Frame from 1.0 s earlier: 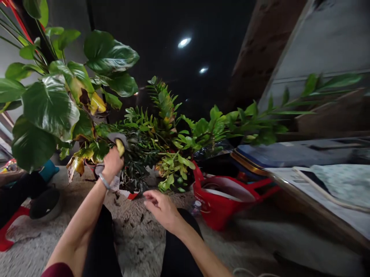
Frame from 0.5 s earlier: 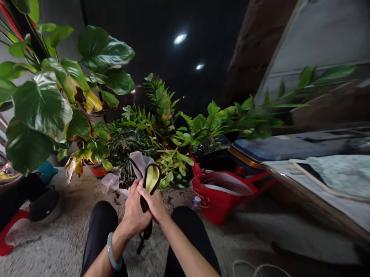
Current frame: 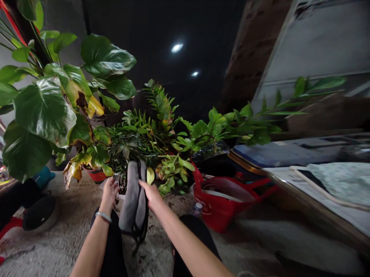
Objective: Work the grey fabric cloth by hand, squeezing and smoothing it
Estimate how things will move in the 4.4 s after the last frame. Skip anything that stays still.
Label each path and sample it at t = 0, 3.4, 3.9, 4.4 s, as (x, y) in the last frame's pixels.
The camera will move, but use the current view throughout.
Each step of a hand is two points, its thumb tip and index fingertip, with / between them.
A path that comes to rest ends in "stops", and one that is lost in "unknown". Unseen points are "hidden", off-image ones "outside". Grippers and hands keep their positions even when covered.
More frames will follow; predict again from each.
left hand: (113, 178)/(112, 180) (111, 176)/(118, 175) (112, 175)/(115, 174) (114, 176)/(115, 177)

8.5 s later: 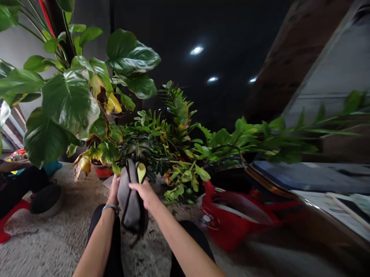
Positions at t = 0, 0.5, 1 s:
grey and yellow cloth: (132, 200) (138, 191) (132, 185)
right hand: (129, 186)/(129, 183) (136, 183)/(137, 179) (131, 176)/(132, 175)

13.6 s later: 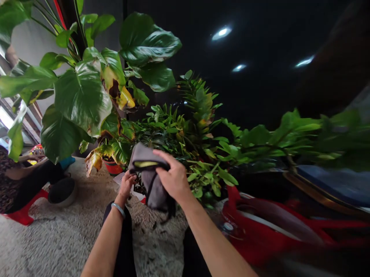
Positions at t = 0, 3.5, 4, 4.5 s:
grey and yellow cloth: (151, 177) (147, 190) (155, 192) (156, 204)
left hand: (135, 178)/(132, 171) (128, 176)/(124, 169) (137, 178)/(134, 172) (135, 176)/(133, 170)
right hand: (158, 168)/(150, 152) (150, 178)/(138, 165) (161, 179)/(152, 164) (164, 191)/(154, 176)

